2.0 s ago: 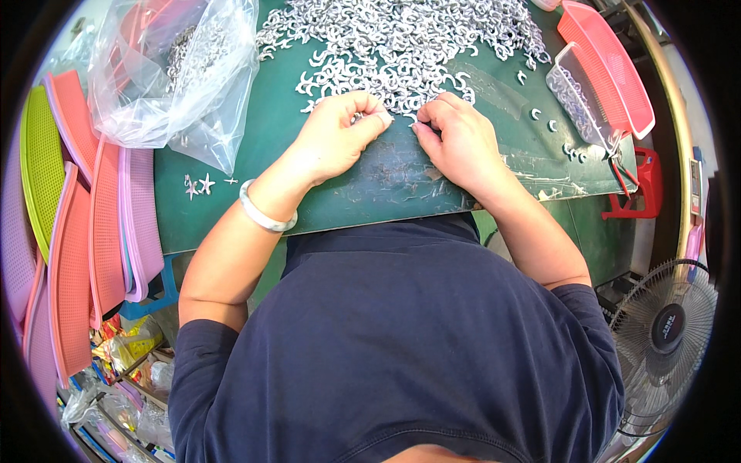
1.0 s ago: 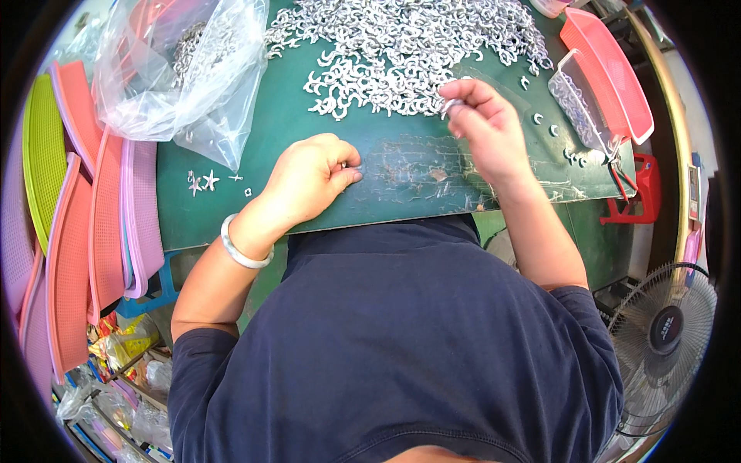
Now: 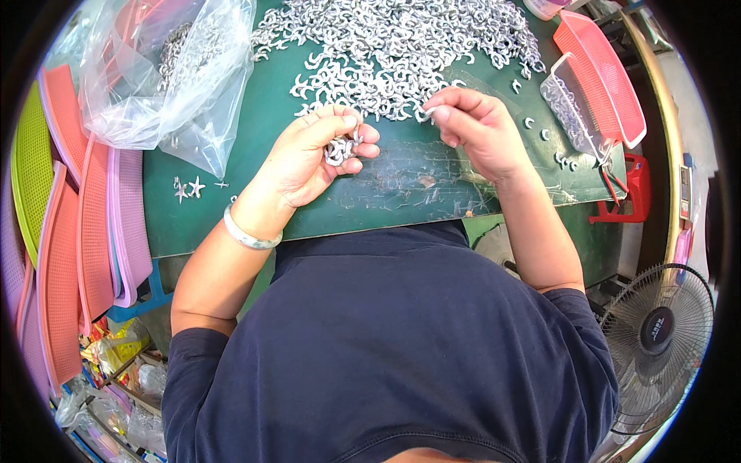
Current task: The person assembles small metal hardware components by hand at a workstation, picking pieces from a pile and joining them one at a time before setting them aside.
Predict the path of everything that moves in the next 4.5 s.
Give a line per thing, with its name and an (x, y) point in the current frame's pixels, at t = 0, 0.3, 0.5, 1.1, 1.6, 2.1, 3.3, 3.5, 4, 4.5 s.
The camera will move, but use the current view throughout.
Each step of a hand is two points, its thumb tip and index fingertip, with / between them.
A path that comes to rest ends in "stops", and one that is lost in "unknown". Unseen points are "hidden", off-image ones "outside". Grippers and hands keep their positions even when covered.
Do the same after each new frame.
bunch of silver crescent pieces: (339, 149) (340, 118) hidden hidden hidden hidden (348, 134) (331, 125) hidden hidden
left hand: (353, 114)/(359, 118) (373, 120)/(377, 119) (379, 124)/(389, 113) (360, 136)/(372, 126) (370, 135)/(371, 128) (365, 140)/(371, 131) (327, 96)/(354, 93) (314, 84)/(333, 83) (143, 6)/(152, 5) (345, 125)/(353, 102)
right hand: (440, 114)/(427, 108) (415, 125)/(409, 114) (420, 136)/(414, 128) (409, 131)/(405, 126) (440, 119)/(429, 119) (419, 142)/(431, 130) (337, 140)/(318, 122) (355, 116)/(343, 90) (422, 105)/(407, 82) (429, 110)/(421, 88)

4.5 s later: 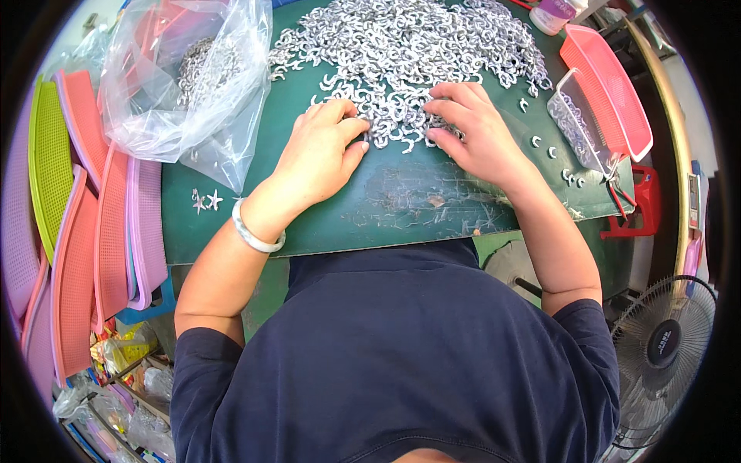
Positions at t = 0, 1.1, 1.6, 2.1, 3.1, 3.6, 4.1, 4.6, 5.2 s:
bunch of silver crescent pieces: hidden hidden hidden hidden hidden hidden (366, 127) (348, 120) hidden
left hand: (358, 145)/(366, 123) (384, 101)/(387, 102) (368, 98)/(382, 99) (368, 109)/(366, 103) (355, 98)/(367, 100) (378, 96)/(385, 107) (361, 90)/(379, 108) (349, 85)/(368, 107) (346, 189)/(340, 168)
right hand: (438, 132)/(431, 110) (433, 121)/(435, 117) (435, 107)/(425, 89) (429, 114)/(425, 105) (404, 109)/(404, 102) (394, 115)/(391, 106) (390, 116)/(382, 107) (388, 106)/(372, 90) (392, 164)/(385, 152)

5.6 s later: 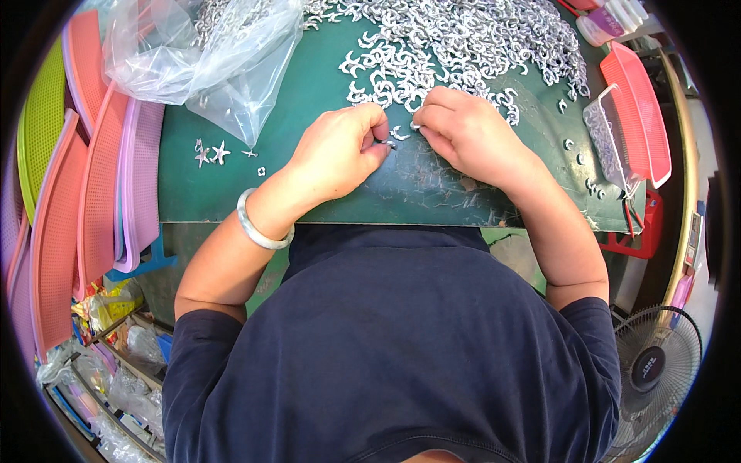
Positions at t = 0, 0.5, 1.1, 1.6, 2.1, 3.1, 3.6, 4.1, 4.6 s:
silver crescent piece: (388, 145) (399, 134) hidden hidden hidden hidden hidden hidden hidden
silver crescent piece: (398, 134) (398, 134) (398, 134) (398, 134) (413, 129) (418, 133) hidden hidden hidden
left hand: (385, 150)/(379, 136) (395, 142)/(394, 126) (396, 131)/(393, 124) (387, 131)/(386, 126) (378, 140)/(378, 133) (398, 140)/(381, 130) (383, 111)/(406, 133) (396, 100)/(422, 123) (398, 95)/(417, 118)
right hand: (430, 130)/(423, 120) (436, 120)/(429, 111) (449, 99)/(439, 100) (469, 97)/(455, 91) (418, 133)/(427, 129) (426, 136)/(420, 132) (428, 141)/(412, 126) (442, 146)/(413, 99) (442, 121)/(418, 97)

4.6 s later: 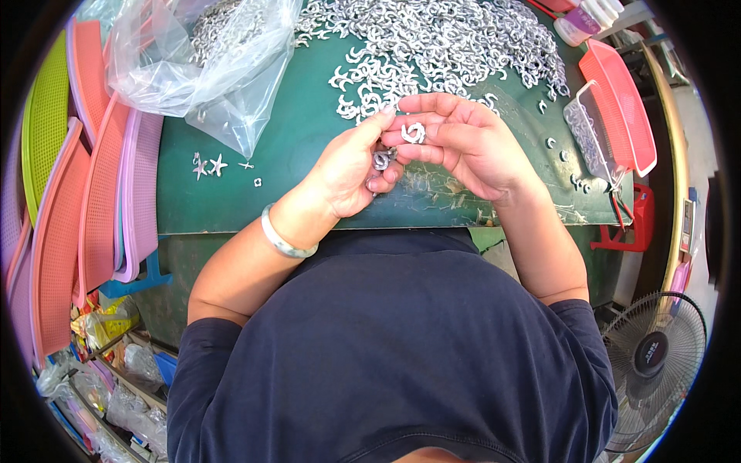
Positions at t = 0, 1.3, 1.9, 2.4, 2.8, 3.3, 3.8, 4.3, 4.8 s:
left hand: (385, 106)/(404, 127) (261, 29)/(263, 10) (417, 136)/(415, 129) (419, 127)/(433, 119) (424, 134)/(430, 127) (430, 129)/(429, 123) (422, 99)/(428, 96) (434, 122)/(440, 109) (439, 125)/(441, 114)
right hand: (427, 127)/(404, 107) (438, 149)/(454, 142) (460, 142)/(470, 139) (458, 136)/(450, 126) (460, 133)/(459, 129) (496, 119)/(488, 110) (456, 130)/(462, 123) (466, 139)/(468, 130) (507, 135)/(505, 121)

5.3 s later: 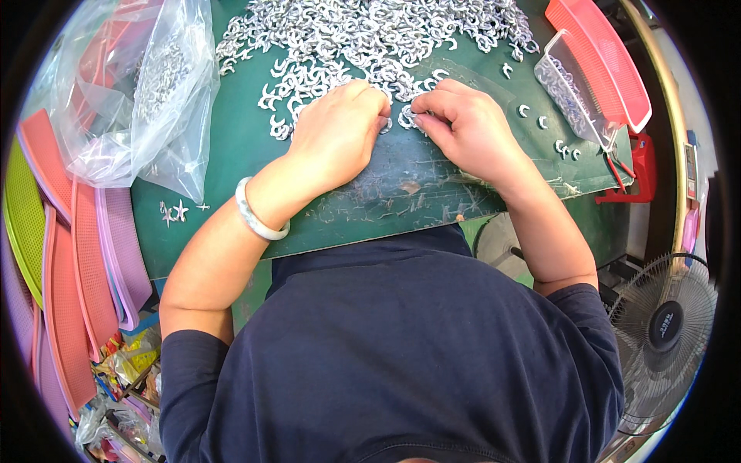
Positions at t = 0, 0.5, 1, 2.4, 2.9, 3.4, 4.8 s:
left hand: (380, 118)/(379, 114) (377, 116)/(374, 116) (388, 129)/(396, 116) (392, 125)/(396, 129) (436, 139)/(409, 129) (415, 139)/(403, 131) (423, 122)/(428, 110)
right hand: (423, 119)/(420, 111) (432, 107)/(430, 107) (430, 133)/(422, 119) (444, 127)/(434, 121) (478, 105)/(469, 100) (444, 127)/(441, 108) (477, 104)/(472, 114)

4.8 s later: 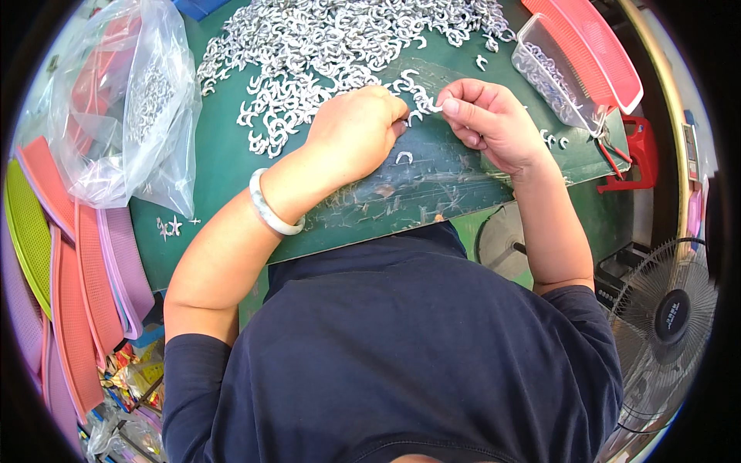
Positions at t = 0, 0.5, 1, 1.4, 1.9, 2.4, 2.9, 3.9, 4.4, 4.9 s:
bunch of silver crescent pieces: hidden hidden (357, 130) (355, 129) (353, 127) (350, 125) hidden hidden (360, 139) (349, 148)
small bunch of silver crescent pieces: hidden (476, 114) (462, 111) (451, 109) (446, 124) (450, 131) (473, 96) hidden hidden hidden
left hand: (398, 124)/(403, 111) (399, 134)/(388, 122) (389, 138)/(381, 128) (374, 121)/(372, 123) (377, 151)/(373, 141) (382, 141)/(369, 134) (401, 155)/(395, 144) (375, 134)/(374, 136) (397, 126)/(401, 129) (329, 99)/(364, 108)
right hand: (447, 100)/(444, 111) (469, 88)/(464, 96) (445, 101)/(432, 92) (421, 117)/(419, 104) (422, 135)/(427, 125) (431, 140)/(431, 128) (456, 106)/(453, 100) (424, 123)/(424, 128) (415, 122)/(415, 132) (387, 137)/(376, 122)

